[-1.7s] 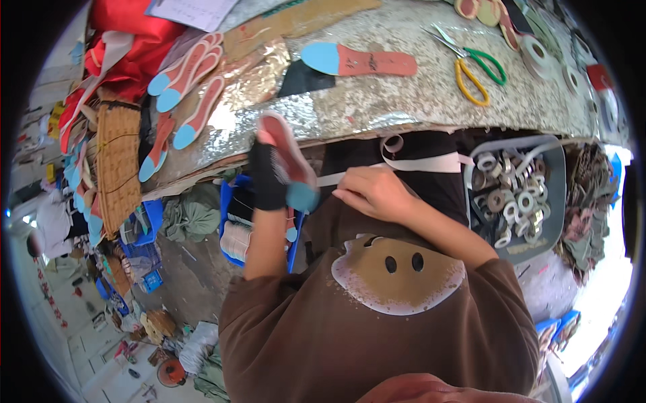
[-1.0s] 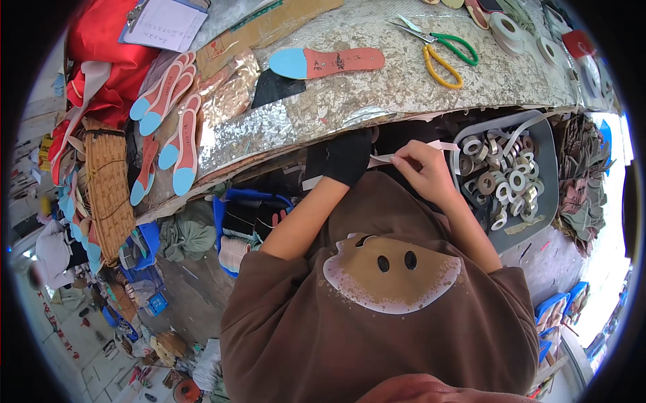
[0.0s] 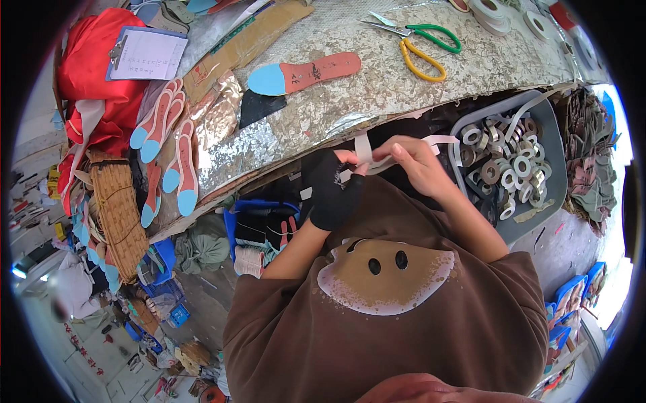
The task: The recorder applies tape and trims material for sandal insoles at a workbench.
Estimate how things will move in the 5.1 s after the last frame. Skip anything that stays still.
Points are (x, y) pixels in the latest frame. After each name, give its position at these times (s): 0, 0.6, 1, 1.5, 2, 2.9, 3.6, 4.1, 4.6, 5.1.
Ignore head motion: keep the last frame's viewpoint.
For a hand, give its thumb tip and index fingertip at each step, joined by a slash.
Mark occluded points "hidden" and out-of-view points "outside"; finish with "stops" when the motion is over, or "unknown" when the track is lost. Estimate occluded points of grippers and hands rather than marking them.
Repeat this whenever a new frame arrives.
red insole with blue toe: (304, 74) (308, 72) (317, 107) (331, 107) (328, 107) (340, 101) (347, 107) stops
pale pink tape strip: (376, 161) (367, 162) (367, 163) (383, 126) (385, 128) (408, 137) (445, 143) (441, 136) (435, 123) (439, 125)
left hand: (366, 168)/(356, 161) (299, 76)/(289, 65) (300, 106)/(298, 99) (309, 103)/(298, 85) (308, 99)/(306, 93) (330, 97)/(330, 91) (354, 107)/(361, 101) (356, 111)/(362, 105) (364, 117)/(385, 97) (386, 105)/(364, 100)
right hand: (391, 143)/(379, 150) (355, 156)/(347, 140) (324, 132)/(323, 130) (320, 92)/(312, 87) (322, 89)/(321, 82) (368, 90)/(363, 84) (392, 96)/(394, 93) (381, 99)/(402, 99) (398, 85)/(422, 92) (396, 85)/(417, 93)

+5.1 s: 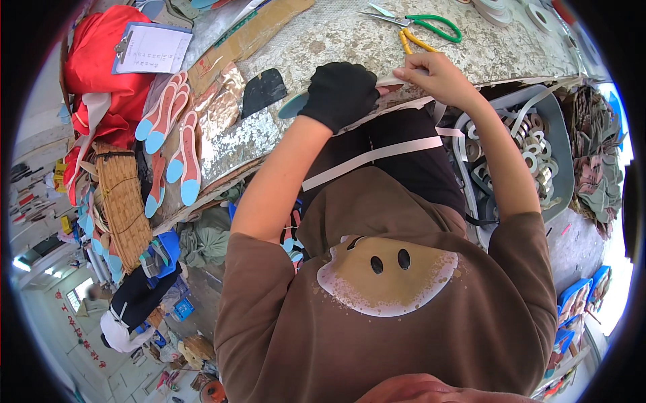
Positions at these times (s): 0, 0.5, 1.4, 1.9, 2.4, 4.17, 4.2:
red insole with blue toe: (348, 98) (325, 131) (326, 144) (329, 139) (299, 160) (270, 125) (271, 126)
green and yellow scissors: (416, 28) (416, 28) (416, 28) (416, 28) (416, 28) (391, 173) (385, 183)
pale pink tape strip: (440, 113) (383, 101) (433, 138) (441, 137) (439, 139) (339, 133) (341, 133)
left hand: (386, 94)/(364, 89) (341, 126)/(319, 128) (314, 104)/(326, 109) (350, 132)/(353, 126) (313, 143)/(323, 134) (280, 118)/(281, 117) (280, 119)/(281, 117)
right hand: (395, 73)/(418, 82) (398, 89)/(416, 98) (340, 128)/(348, 124) (363, 137)/(367, 132) (355, 147)/(356, 142) (384, 199)/(371, 141) (380, 208)/(365, 148)

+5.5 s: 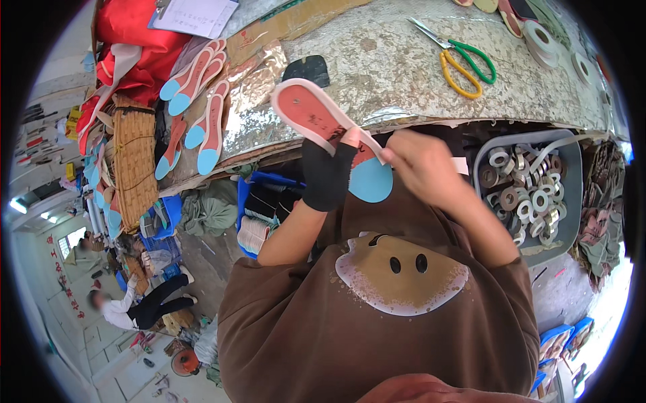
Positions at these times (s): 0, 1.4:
red insole with blue toe: (333, 136) (210, 117)
left hand: (350, 134)/(348, 126) outside
right hand: (386, 154)/(397, 153) (467, 76)/(470, 56)

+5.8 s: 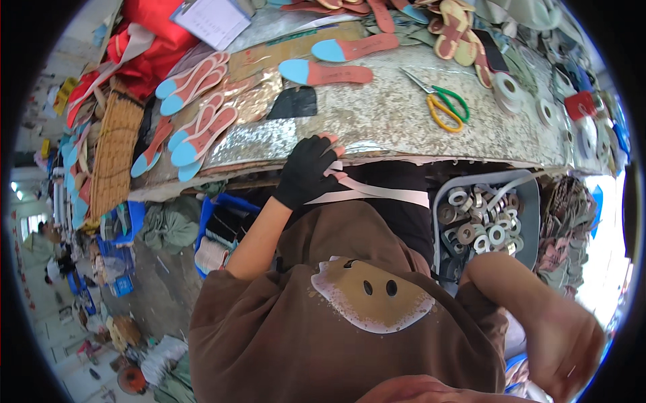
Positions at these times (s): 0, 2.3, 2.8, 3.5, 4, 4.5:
red insole with blue toe: (326, 73) (326, 73) (326, 73) (326, 73) (325, 75) (352, 117)
pale pink tape strip: (353, 184) (367, 189) (370, 189) (369, 182) (381, 181) (392, 167)
left hand: (341, 177)/(341, 153) (353, 182)/(356, 184) (359, 180)/(356, 183) (361, 170)/(366, 184) (315, 70)/(308, 60) (335, 108)/(331, 100)

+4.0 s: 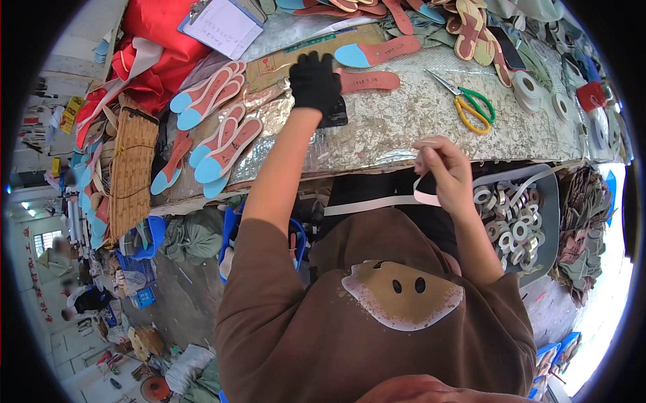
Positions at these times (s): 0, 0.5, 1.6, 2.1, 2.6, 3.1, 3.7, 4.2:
red insole with blue toe: (350, 82) (385, 127) (393, 131) (390, 128) (393, 132) (390, 136) (374, 177) (379, 179)
pale pink tape strip: (420, 191) (432, 180) (430, 150) (436, 175) (450, 167) (452, 170) (421, 160) (398, 151)
left hand: (339, 77)/(331, 66) (366, 117)/(362, 109) (367, 114)/(366, 110) (384, 118)/(389, 114) (401, 130)/(401, 127) (421, 141)/(414, 132) (389, 168)/(383, 164) (387, 148)/(389, 140)
right hand: (426, 153)/(415, 151) (390, 105)/(388, 91) (392, 117)/(394, 114) (402, 123)/(403, 118) (423, 129)/(423, 124) (434, 136)/(437, 130) (438, 158)/(439, 153) (393, 159)/(398, 156)

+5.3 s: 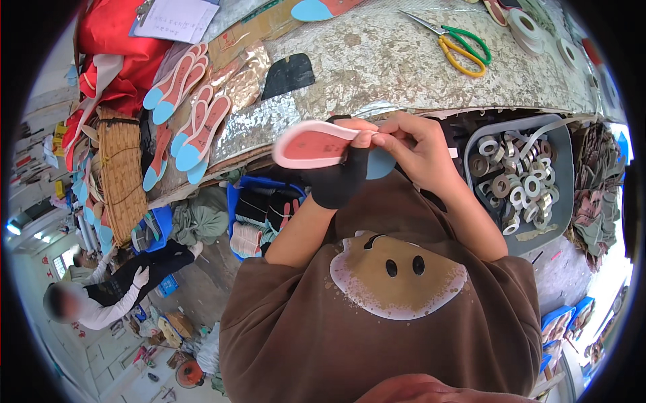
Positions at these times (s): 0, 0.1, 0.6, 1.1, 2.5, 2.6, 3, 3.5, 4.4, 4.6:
red insole with blue toe: (338, 149) (348, 139) (349, 158) (322, 122) (304, 140) (305, 127) (315, 118) (339, 138) hidden hidden
green and yellow scissors: (452, 40) (452, 40) (452, 40) (447, 42) (434, 117) (447, 68) (450, 33) stops
pale pink tape strip: (378, 131) (385, 129) (396, 157) (401, 140) (400, 128) (400, 128) (386, 126) (387, 130) (381, 137) (454, 121)
left hand: (366, 132)/(366, 125) (382, 143)/(380, 128) (353, 163)/(363, 152) (330, 109)/(344, 111) (316, 131)/(325, 122) (302, 113)/(316, 114) (316, 101)/(328, 106) (308, 118)/(338, 126) (313, 175)/(319, 179) (295, 168)/(302, 163)
right hand: (379, 137)/(380, 136) (378, 137)/(381, 137) (424, 159)/(426, 152) (470, 56)/(463, 39) (428, 129)/(427, 107) (451, 80)/(458, 58) (396, 131)/(387, 125) (371, 164)/(377, 162) (425, 142)/(429, 137) (510, 132)/(514, 131)

